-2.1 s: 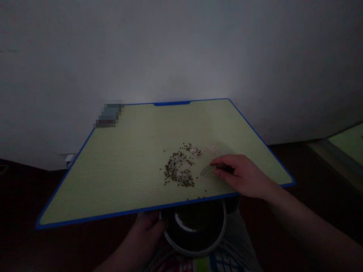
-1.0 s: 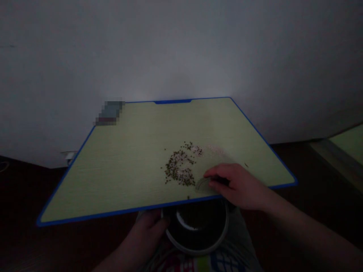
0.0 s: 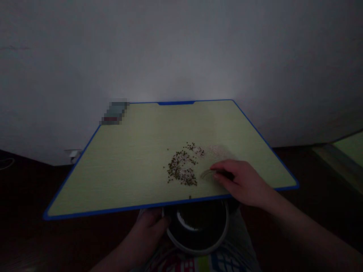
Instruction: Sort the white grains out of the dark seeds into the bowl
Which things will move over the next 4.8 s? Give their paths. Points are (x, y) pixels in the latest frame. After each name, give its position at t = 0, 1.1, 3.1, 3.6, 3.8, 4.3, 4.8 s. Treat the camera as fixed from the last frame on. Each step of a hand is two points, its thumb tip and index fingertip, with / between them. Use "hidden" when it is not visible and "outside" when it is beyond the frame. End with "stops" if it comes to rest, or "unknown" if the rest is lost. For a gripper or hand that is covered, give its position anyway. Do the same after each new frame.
small metal fork: (212, 172) (200, 189) (220, 158) (217, 149) (221, 145) (221, 147) (222, 143)
dark bowl with light rim: (197, 223) (193, 222) (170, 212) stops
right hand: (216, 173)/(209, 170) (202, 194)/(193, 193) (221, 161)/(221, 163) (218, 151)/(218, 154) (221, 147)/(222, 150) (221, 149)/(222, 152) (222, 146)/(220, 145)

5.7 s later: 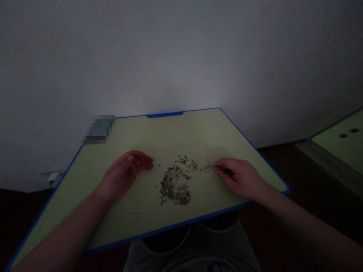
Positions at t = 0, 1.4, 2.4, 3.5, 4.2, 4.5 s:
small metal fork: (214, 167) (214, 157) (217, 156) (212, 157) (220, 172) (208, 177)
right hand: (217, 170)/(213, 170) (214, 161)/(213, 161) (218, 159)/(219, 159) (213, 160)/(212, 161) (221, 179)/(220, 180) (210, 182)/(208, 181)

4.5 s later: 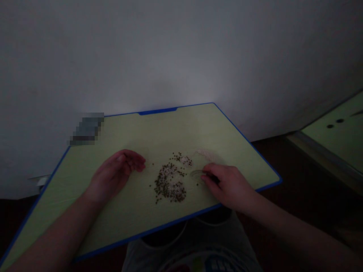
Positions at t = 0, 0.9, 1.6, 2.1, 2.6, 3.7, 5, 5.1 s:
small metal fork: (202, 173) (218, 156) (218, 151) (220, 158) (220, 155) (213, 161) (210, 158) (208, 162)
right hand: (204, 177)/(202, 177) (220, 161)/(219, 160) (221, 154)/(219, 153) (223, 162)/(221, 162) (222, 159)/(222, 159) (216, 165)/(214, 165) (213, 163)/(212, 162) (212, 166)/(211, 166)

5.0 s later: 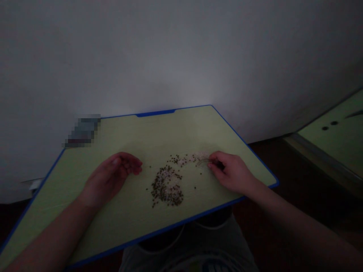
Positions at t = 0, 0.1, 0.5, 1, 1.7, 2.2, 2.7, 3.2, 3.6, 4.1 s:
small metal fork: (208, 160) (206, 165) (212, 163) (210, 161) (206, 159) (209, 170) (211, 166) (214, 160) (211, 162) (204, 182)
right hand: (212, 166)/(210, 165) (211, 169)/(209, 169) (215, 168)/(213, 168) (211, 166)/(210, 165) (209, 164)/(207, 164) (213, 175)/(211, 174) (213, 170)/(211, 170) (217, 166)/(216, 164) (213, 168)/(211, 167) (207, 185)/(205, 186)

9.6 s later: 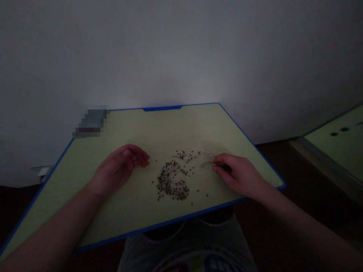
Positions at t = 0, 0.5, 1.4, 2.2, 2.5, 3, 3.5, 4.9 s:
small metal fork: (213, 163) (217, 156) (210, 162) (211, 154) (206, 160) (206, 161) (210, 161) (204, 157)
right hand: (216, 168)/(214, 168) (219, 161)/(218, 161) (212, 166)/(210, 165) (212, 158)/(212, 157) (209, 164)/(207, 164) (209, 165)/(208, 165) (212, 165)/(211, 165) (206, 160)/(203, 160)

